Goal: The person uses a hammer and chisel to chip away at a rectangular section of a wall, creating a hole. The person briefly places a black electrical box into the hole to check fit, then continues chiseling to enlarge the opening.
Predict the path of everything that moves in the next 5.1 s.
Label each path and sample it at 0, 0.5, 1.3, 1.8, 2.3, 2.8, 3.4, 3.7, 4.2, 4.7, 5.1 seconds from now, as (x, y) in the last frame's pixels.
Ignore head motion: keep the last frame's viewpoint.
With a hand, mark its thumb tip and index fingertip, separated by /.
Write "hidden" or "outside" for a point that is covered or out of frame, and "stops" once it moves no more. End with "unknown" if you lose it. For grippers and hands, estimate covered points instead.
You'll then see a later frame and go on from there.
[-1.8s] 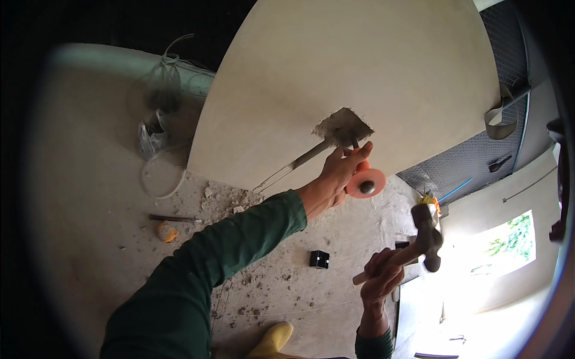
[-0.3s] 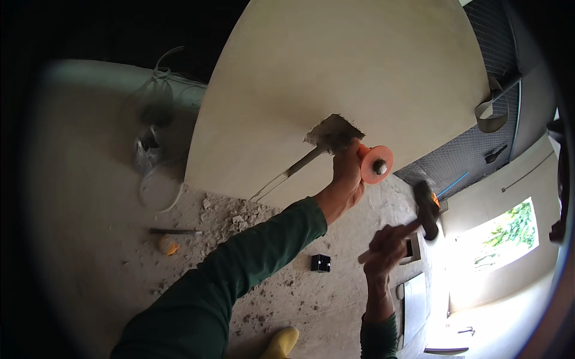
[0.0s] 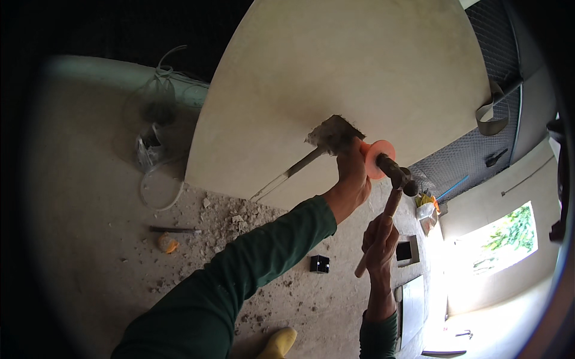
chisel with orange hand guard: (368, 153) (364, 159) (322, 173) (322, 174) (324, 172) (337, 177) (340, 165) (337, 173) (326, 164) (332, 176) (322, 163)
wooden-handled ball-peen hammer: (391, 205) (409, 220) (325, 232) (331, 257) (320, 232) (337, 230) (337, 230) (345, 233) (322, 236) (326, 237) (316, 229)
left hand: (356, 139)/(363, 144) (353, 147)/(361, 155) (324, 160)/(331, 165) (336, 158)/(328, 162) (337, 155)/(329, 160) (342, 158)/(334, 163) (345, 147)/(343, 157) (338, 156)/(337, 168) (337, 147)/(331, 155) (337, 159)/(335, 167) (336, 148)/(328, 155)
right hand: (398, 224)/(379, 237) (405, 236)/(380, 241) (321, 243)/(333, 243) (330, 262)/(336, 256) (315, 246)/(331, 244) (336, 241)/(336, 243) (339, 242)/(338, 243) (344, 242)/(339, 245) (321, 245)/(328, 244) (323, 245)/(326, 247) (311, 248)/(326, 246)

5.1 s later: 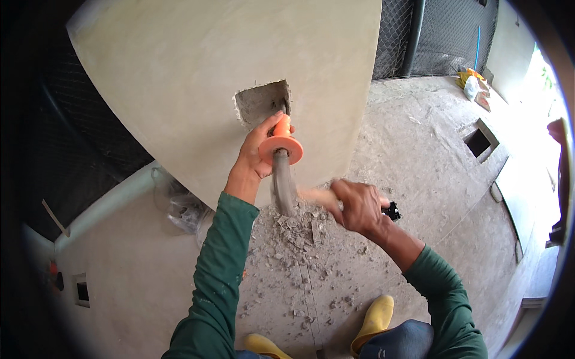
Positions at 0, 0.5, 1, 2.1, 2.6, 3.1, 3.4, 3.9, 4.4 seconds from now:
chisel with orange hand guard: (282, 133) (299, 130) (284, 116) (302, 96) (313, 92) (310, 95) (324, 85) (306, 98) (308, 97)
wooden-handled ball-peen hammer: (316, 196) (337, 191) (329, 257) (413, 175) (380, 142) (374, 157) (382, 143) (386, 173) (387, 169)
left hand: (279, 112)/(285, 121) (288, 111)/(293, 119) (278, 94)/(286, 102) (289, 88)/(297, 89) (292, 89)/(306, 88) (294, 87)/(305, 90) (300, 89)/(312, 88) (283, 93)/(301, 87) (283, 95)/(299, 86)
right hand: (321, 217)/(342, 205) (337, 202)/(352, 201) (325, 243)/(348, 219) (393, 176)/(374, 185) (383, 157)/(370, 175) (369, 184)/(367, 182) (384, 160)/(374, 173) (372, 190)/(370, 180) (366, 173)/(363, 171)

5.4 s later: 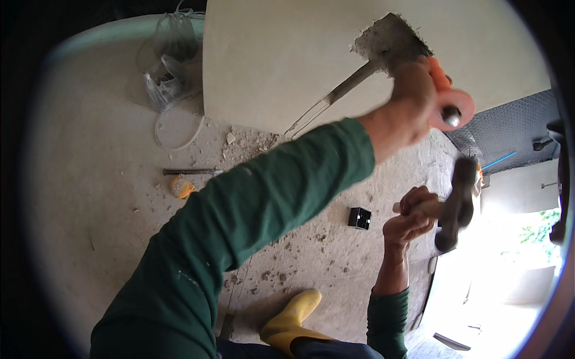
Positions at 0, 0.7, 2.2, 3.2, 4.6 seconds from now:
chisel with orange hand guard: (440, 81) (453, 94) (439, 96) (403, 57) (217, 203)
wooden-handled ball-peen hammer: (435, 209) (441, 240) (431, 221) (380, 152) (315, 241)
left hand: (424, 66)/(439, 76) (430, 61)/(441, 81) (416, 54)/(416, 66) (401, 34)/(393, 48) (212, 209)/(221, 198)
right hand: (423, 213)/(411, 200) (425, 250)/(413, 211) (405, 220)/(392, 200) (339, 159)/(354, 159) (361, 222)/(372, 225)

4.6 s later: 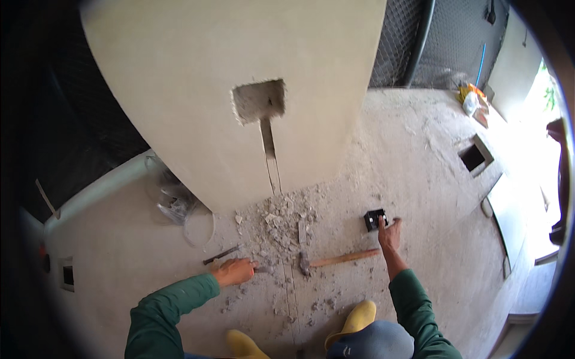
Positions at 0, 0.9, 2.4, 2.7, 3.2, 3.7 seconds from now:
black electrical box: (375, 220) (265, 104) stops
left hand: (250, 275)/(255, 264) (247, 113)/(239, 99) (242, 108)/(239, 102) stops
right hand: (381, 221)/(393, 218) (283, 98)/(286, 86) (279, 98)/(284, 98) stops

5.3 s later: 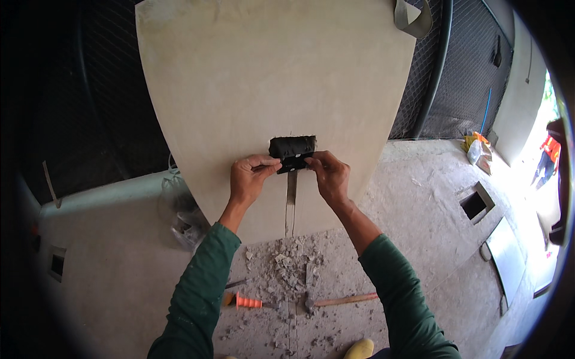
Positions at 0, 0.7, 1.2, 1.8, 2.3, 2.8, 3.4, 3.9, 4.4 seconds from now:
left hand: (278, 165)/(277, 160) (280, 161)/(275, 157) (277, 158)/(273, 154) (276, 153)/(271, 152) (277, 151)/(271, 153) (272, 150)/(264, 154) stops
right hand: (312, 159)/(312, 159) (300, 165)/(301, 172) (295, 162)/(298, 169) (301, 159)/(294, 169) (301, 160)/(295, 171) stops

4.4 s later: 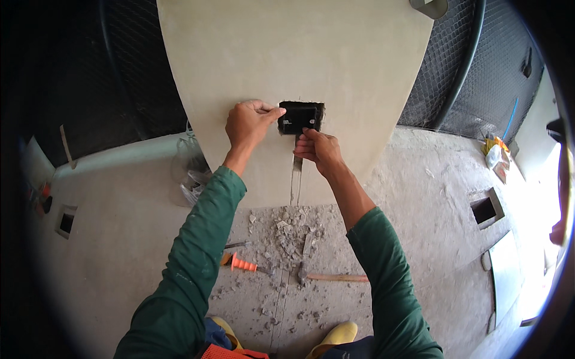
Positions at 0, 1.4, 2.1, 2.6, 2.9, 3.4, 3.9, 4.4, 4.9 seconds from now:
chisel with orange hand guard: (244, 265) (244, 265) (244, 265) (244, 265) (244, 265) (246, 264) (264, 266) (269, 205) (278, 161)
wooden-handled ball-peen hammer: (332, 277) (332, 277) (332, 277) (332, 277) (332, 277) (327, 276) (326, 276) (342, 253) (293, 232)
black electrical box: (299, 120) (300, 121) (301, 121) (298, 122) (329, 207) (369, 238) stops
left hand: (281, 110)/(272, 114) (283, 111)/(273, 116) (282, 111)/(273, 115) (281, 110)/(274, 114) (247, 232)/(242, 228) (236, 277)/(240, 257) (258, 265)/(259, 254) (273, 214)/(281, 201) (289, 190)/(295, 154)
right hand: (307, 129)/(303, 137) (311, 128)/(301, 139) (309, 127)/(303, 139) (307, 129)/(301, 140) (343, 212)/(340, 222) (341, 277)/(350, 269) (337, 280)/(337, 269) (358, 268)/(373, 266) (321, 260)/(340, 262)

